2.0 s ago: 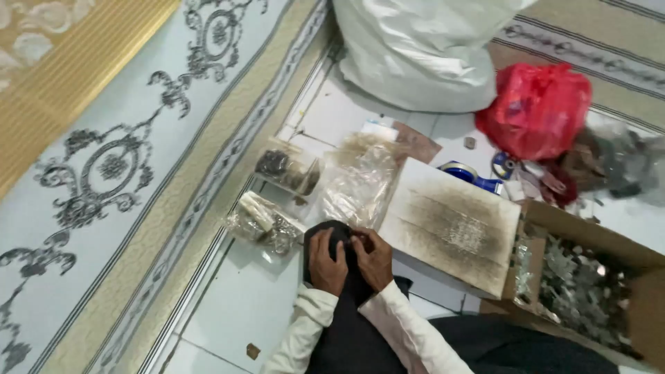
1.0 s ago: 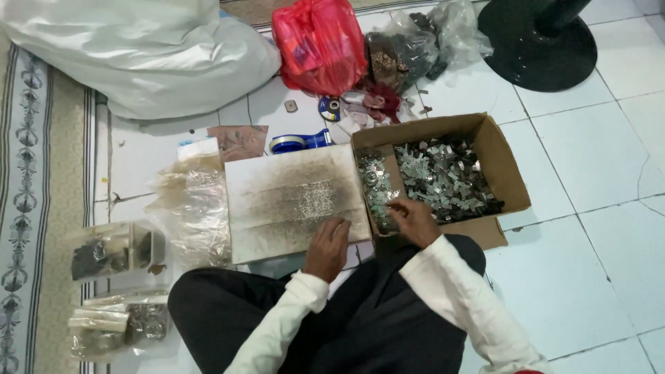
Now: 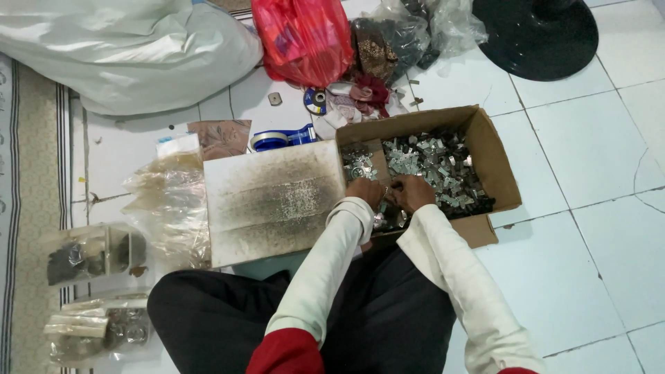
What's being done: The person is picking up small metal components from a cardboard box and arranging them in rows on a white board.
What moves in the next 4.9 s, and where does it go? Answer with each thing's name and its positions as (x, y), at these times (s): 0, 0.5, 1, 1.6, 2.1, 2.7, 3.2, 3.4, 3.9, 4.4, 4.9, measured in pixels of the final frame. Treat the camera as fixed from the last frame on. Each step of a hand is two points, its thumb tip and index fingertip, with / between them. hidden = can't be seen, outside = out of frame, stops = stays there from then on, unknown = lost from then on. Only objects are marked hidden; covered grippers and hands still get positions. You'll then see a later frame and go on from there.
left hand: (372, 195)/(370, 198) (368, 163)/(376, 154) (366, 168)/(376, 162) (360, 186)/(359, 187) (363, 188)/(361, 195) (364, 188)/(365, 194) (372, 188)/(372, 189) (401, 185)/(400, 186) (412, 179)/(415, 177) (403, 177)/(407, 172) (407, 172)/(406, 167)
right hand: (393, 191)/(391, 186) (395, 191)/(389, 185) (387, 196)/(385, 186) (382, 187)/(382, 187) (382, 193)/(381, 193) (436, 175)/(433, 169) (422, 190)/(426, 178) (420, 191)/(420, 185) (417, 180)/(418, 176) (425, 176)/(424, 172) (418, 176)/(423, 173)

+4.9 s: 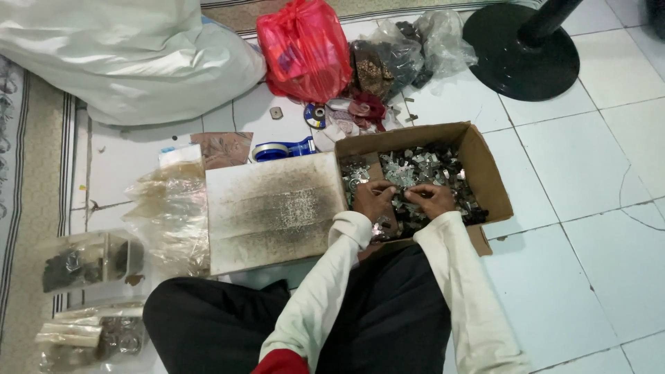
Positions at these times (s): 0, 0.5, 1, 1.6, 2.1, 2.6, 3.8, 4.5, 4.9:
small silver metal clip: (396, 190) (364, 193) (236, 211) (251, 203) (232, 212) stops
small silver metal clip: (404, 192) (399, 180) (255, 209) (281, 189) (240, 213) stops
small silver metal clip: hidden hidden hidden hidden hidden hidden (274, 201) (254, 208) (247, 211)
small silver metal clip: hidden hidden hidden hidden hidden hidden (301, 197) (281, 200) (260, 215)
left hand: (394, 189)/(393, 184) (366, 195)/(366, 189) (234, 213)/(233, 209) (260, 194)/(254, 191) (396, 179)/(397, 177) (398, 181)/(400, 183) (277, 202)/(276, 197) (259, 205)/(256, 201) (374, 187)/(376, 184)
right hand: (405, 193)/(409, 190) (400, 180)/(404, 175) (259, 204)/(257, 198) (278, 190)/(282, 187) (418, 179)/(418, 175) (409, 191)/(410, 183) (307, 197)/(307, 189) (287, 200)/(287, 197) (412, 173)/(412, 170)

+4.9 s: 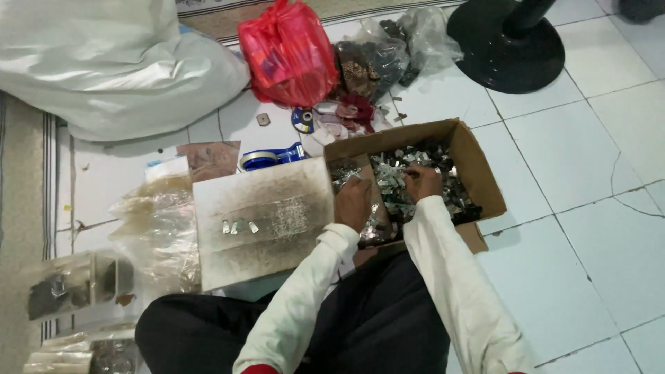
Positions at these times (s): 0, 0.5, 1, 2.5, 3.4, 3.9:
small silver metal clip: hidden hidden hidden (384, 185) (261, 225) hidden
small silver metal clip: hidden hidden hidden (406, 177) (293, 211) hidden
left hand: (369, 190)/(370, 187) (382, 187)/(382, 188) (382, 191)/(384, 181) (388, 186)/(389, 182) (264, 225)/(260, 220) (388, 194)/(388, 189)
right hand: (406, 175)/(405, 171) (400, 186)/(398, 185) (394, 190)/(395, 191) (404, 175)/(407, 175) (292, 214)/(292, 208) (409, 182)/(408, 177)

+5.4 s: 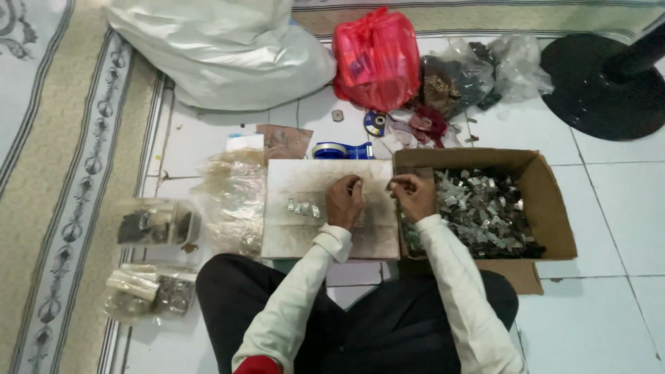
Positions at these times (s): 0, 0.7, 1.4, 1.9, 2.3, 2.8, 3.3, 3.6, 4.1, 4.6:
small silver metal clip: (359, 184) (306, 197) (305, 195) (305, 195) (305, 195) (305, 195) hidden hidden hidden hidden
small silver metal clip: (391, 186) (323, 193) (308, 202) stops
small silver metal clip: hidden hidden hidden hidden hidden (421, 189) (388, 191) (308, 200) hidden hidden
small silver metal clip: hidden hidden hidden hidden hidden (467, 188) (418, 194) (329, 202) hidden hidden
left hand: (359, 181)/(359, 179) (311, 194)/(306, 192) (431, 198)/(428, 196) (427, 192)/(420, 193) (438, 189)/(435, 189) (427, 190)/(426, 188) (389, 190)/(391, 189) (309, 200)/(308, 196) (345, 193)/(345, 191) (423, 204)/(422, 204)
right hand: (391, 184)/(393, 178) (328, 195)/(329, 182) (471, 192)/(470, 194) (455, 207)/(451, 204) (456, 205)/(454, 206) (467, 186)/(470, 184) (414, 195)/(419, 191) (332, 205)/(330, 198) (384, 193)/(382, 184) (456, 210)/(459, 205)

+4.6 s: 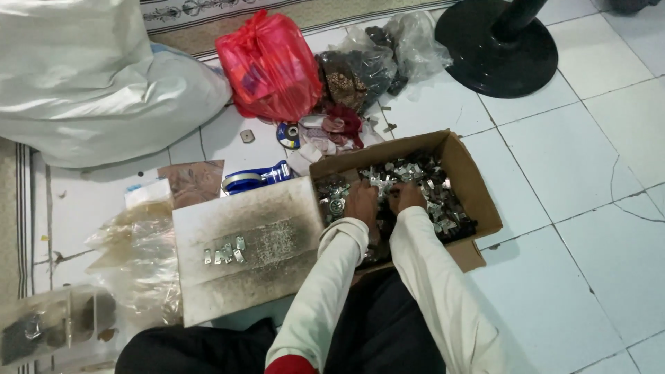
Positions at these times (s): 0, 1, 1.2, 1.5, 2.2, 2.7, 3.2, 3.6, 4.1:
small silver metal clip: hidden (366, 190) (328, 193) (261, 224) (266, 226) hidden hidden hidden hidden
small silver metal clip: hidden (397, 184) (369, 183) (289, 218) (291, 214) (250, 251) stops
left hand: (371, 198)/(370, 198) (364, 194)/(366, 186) (325, 197)/(324, 189) (260, 225)/(259, 220) (270, 227)/(267, 221) (379, 218)/(379, 207) (378, 205)/(374, 202) (377, 203)/(373, 200) (333, 199)/(332, 193)
right hand: (402, 197)/(404, 191) (400, 187)/(401, 181) (374, 180)/(375, 175) (297, 212)/(294, 206) (301, 210)/(294, 203) (393, 190)/(385, 185) (382, 195)/(377, 192) (388, 194)/(385, 188) (369, 181)/(371, 176)

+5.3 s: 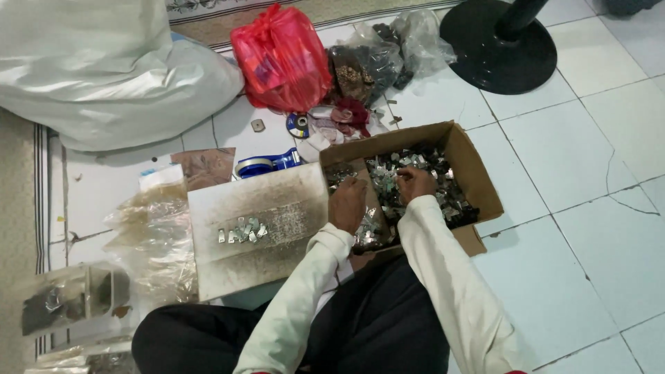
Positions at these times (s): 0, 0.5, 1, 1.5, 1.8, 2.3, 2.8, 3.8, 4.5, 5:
small silver metal clip: hidden hidden hidden (387, 182) (380, 182) (286, 205) (262, 217) hidden hidden hidden
small silver metal clip: hidden hidden hidden (406, 179) (403, 167) (309, 204) (285, 213) hidden hidden hidden
left hand: (364, 190)/(366, 186) (379, 199)/(379, 199) (384, 197)/(383, 196) (387, 181)/(387, 183) (380, 183)/(380, 181) (285, 206)/(282, 203) (257, 214)/(255, 211) (378, 180)/(377, 174) (388, 168)/(382, 168) (387, 172)/(389, 170)
right hand: (398, 178)/(397, 172) (397, 191)/(392, 183) (395, 188)/(391, 183) (408, 181)/(408, 178) (404, 169)/(402, 162) (309, 208)/(308, 199) (284, 215)/(279, 207) (400, 174)/(396, 168) (391, 172)/(388, 169) (392, 172)/(393, 168)

